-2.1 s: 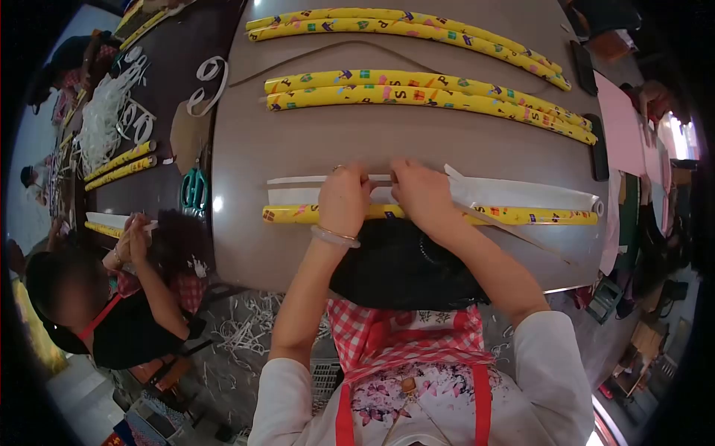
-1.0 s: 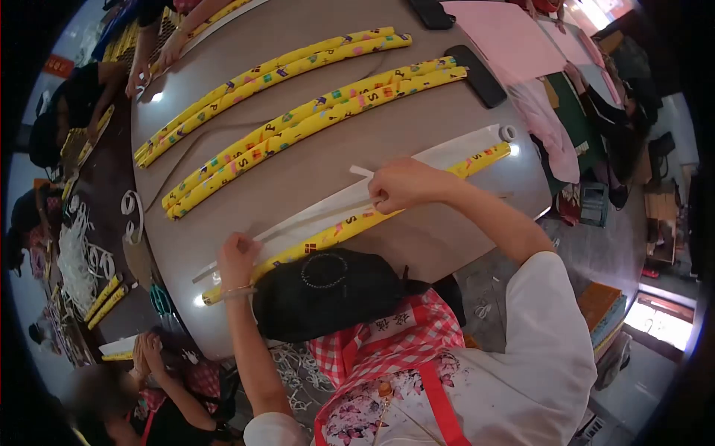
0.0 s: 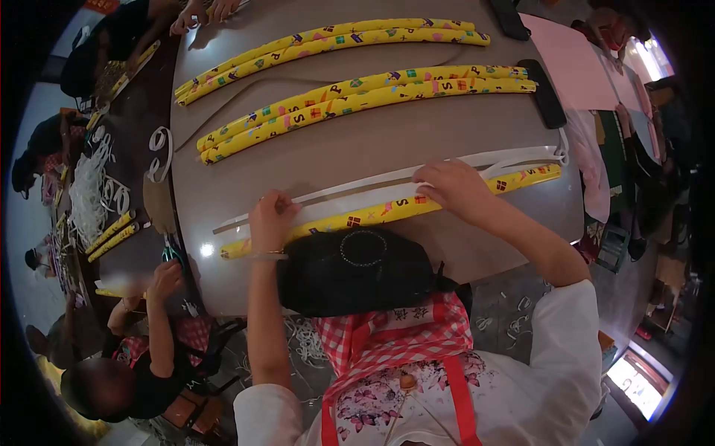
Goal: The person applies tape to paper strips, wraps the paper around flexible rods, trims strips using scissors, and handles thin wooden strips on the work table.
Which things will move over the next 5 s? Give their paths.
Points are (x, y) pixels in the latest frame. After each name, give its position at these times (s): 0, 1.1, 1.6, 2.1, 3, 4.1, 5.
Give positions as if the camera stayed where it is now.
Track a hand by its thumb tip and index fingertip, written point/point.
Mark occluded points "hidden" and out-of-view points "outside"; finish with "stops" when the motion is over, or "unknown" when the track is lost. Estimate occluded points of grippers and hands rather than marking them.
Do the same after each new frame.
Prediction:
thin brown wooden strip: (380, 185) (361, 187) (370, 184) (369, 187) (357, 188) stops
right hand: (426, 191)/(427, 184) (442, 169)/(442, 165) (441, 166)/(444, 164) (440, 166)/(443, 165) (441, 167)/(443, 166) (381, 181)/(385, 176) (400, 175)/(408, 172)

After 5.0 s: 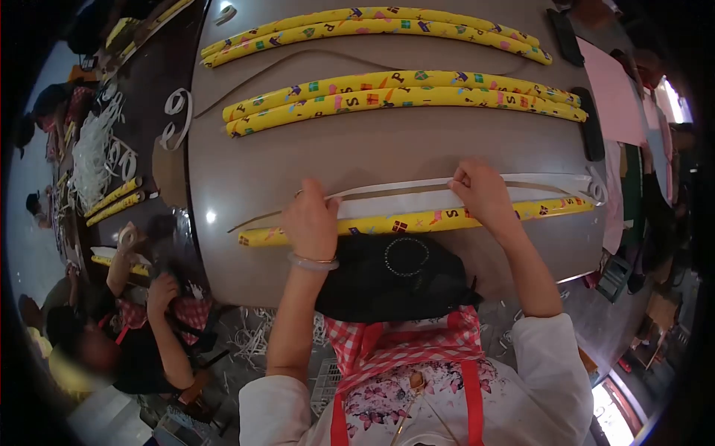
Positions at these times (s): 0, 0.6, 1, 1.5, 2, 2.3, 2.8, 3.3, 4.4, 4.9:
thin brown wooden strip: (408, 190) (445, 187) (464, 186) (476, 182) (478, 186) (486, 183) (478, 184) (485, 183) (477, 184) (476, 184)
white tape backing strip: (536, 178) (536, 178) (536, 178) (568, 179) (530, 171) (574, 170) (583, 171) stops
left hand: (334, 200)/(318, 195) (433, 195)/(432, 191) (462, 189)/(458, 185) (460, 188)/(457, 186) (460, 190)/(459, 187) (462, 190)/(459, 187) (458, 190)/(457, 187) (461, 189)/(459, 186) stops
right hand: (453, 184)/(462, 182) (457, 183)/(460, 181) (532, 171)/(532, 170) (538, 179)/(539, 187) (554, 171)/(554, 182) (609, 172)/(606, 177) (651, 178)/(657, 174) (548, 191)/(551, 183) (549, 201)/(556, 195) (558, 184)/(561, 184)

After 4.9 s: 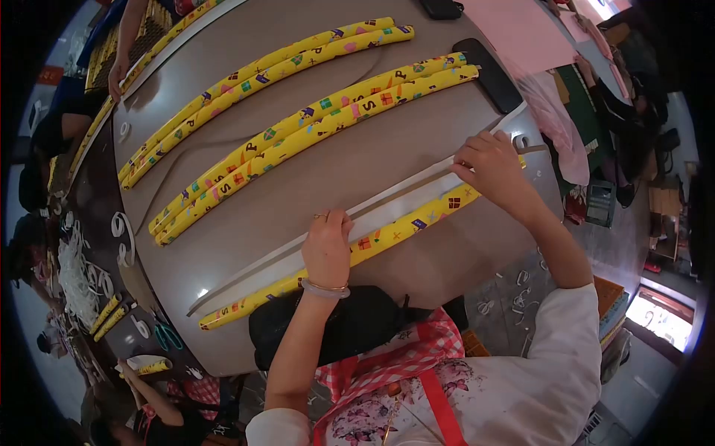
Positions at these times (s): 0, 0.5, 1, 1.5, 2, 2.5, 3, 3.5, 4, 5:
thin brown wooden strip: (357, 214) (358, 215) (358, 214) (359, 215) (357, 216) (364, 212) (368, 211) (347, 223) (291, 241) (343, 212)
teal-handled scissors: (165, 333) (165, 333) (165, 333) (165, 333) (165, 333) (165, 333) (165, 333) (165, 333) (165, 333) (180, 388)
left hand: (349, 222)/(343, 222) (348, 223)/(343, 222) (347, 223)/(343, 223) (349, 224)/(344, 222) (418, 180)/(414, 161) (437, 181)/(427, 171) (439, 179)/(428, 173) (439, 179)/(430, 174) (420, 199)/(411, 185) (164, 389)/(160, 366)
right hand: (458, 167)/(464, 165) (453, 163)/(459, 162) (450, 162)/(456, 162) (454, 164)/(459, 164) (455, 168)/(461, 167) (460, 175)/(464, 169) (482, 170)/(486, 165) (492, 107)/(495, 98) (510, 97)/(508, 88) (423, 433)/(426, 435)

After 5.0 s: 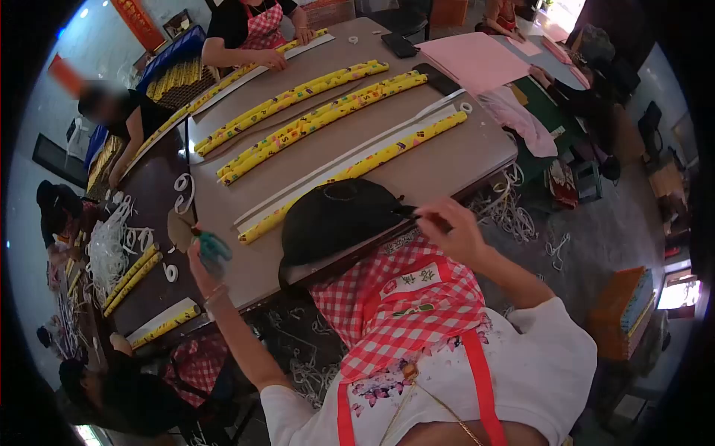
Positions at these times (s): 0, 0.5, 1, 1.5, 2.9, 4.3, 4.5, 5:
thin brown wooden strip: (341, 159) (341, 159) (341, 159) (341, 159) (368, 157) stops
teal-handled scissors: (209, 244) (434, 186) (451, 132) (462, 92) (442, 79) (406, 96) stops
left hand: (193, 244)/(200, 226) (448, 189)/(426, 173) (467, 137)/(442, 122) (408, 120)/(399, 110) (400, 123)/(392, 114) (407, 130)/(403, 127) stops
right hand: (422, 224)/(421, 213) (477, 214)/(471, 197) (469, 159)/(458, 138) (473, 102)/(455, 78) (458, 87)/(448, 66) (421, 85)/(404, 88) stops

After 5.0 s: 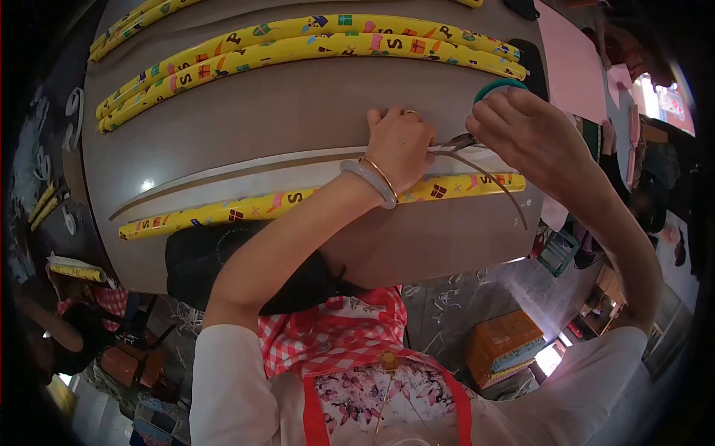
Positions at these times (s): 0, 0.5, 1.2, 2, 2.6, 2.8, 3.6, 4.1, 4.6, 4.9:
thin brown wooden strip: (335, 157) (334, 160) (329, 161) (326, 161) (328, 159) (328, 159) (330, 160) (353, 154) (344, 155) (334, 158)
teal-handled scissors: (474, 135) (468, 134) (456, 134) (453, 137) (453, 138) (452, 138) (490, 103) (538, 29) outside outside
left hand: (427, 159)/(423, 147) (429, 158)/(426, 148) (426, 156)/(429, 153) (428, 156)/(429, 152) (425, 155)/(431, 147) (425, 155)/(432, 148) (425, 156)/(424, 150) (426, 154)/(428, 138) (420, 153)/(426, 136) (413, 151)/(420, 134)
right hand: (518, 131)/(491, 114) (501, 125)/(490, 118) (488, 122)/(486, 120) (487, 123)/(487, 123) (482, 123)/(484, 124) (479, 123)/(482, 126) (525, 105)/(517, 97) (542, 38)/(547, 19) outside (593, 74)/(592, 64)

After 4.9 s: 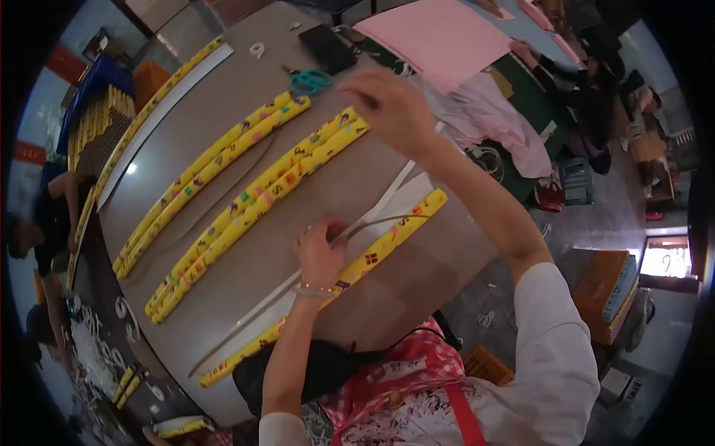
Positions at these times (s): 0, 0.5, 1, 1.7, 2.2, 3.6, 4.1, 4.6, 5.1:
thin brown wooden strip: (302, 278) (305, 275) (314, 268) (310, 268) (307, 271) (322, 260) stops
white tape backing strip: (397, 184) (397, 184) (397, 184) (397, 184) (394, 196) (416, 186) stops
left hand: (340, 241)/(336, 228) (340, 237)/(334, 228) (348, 252)/(351, 243) (368, 256)/(356, 237) (373, 257)/(354, 237) (377, 259)/(356, 235) (376, 259)/(358, 234) stops
right hand: (353, 95)/(348, 89) (439, 193)/(442, 187) (435, 191)/(437, 185) (370, 199)/(364, 189) (383, 206)/(389, 200) (426, 182)/(430, 177) (441, 170)/(444, 167) (453, 164)/(457, 161) (473, 159)/(478, 155)

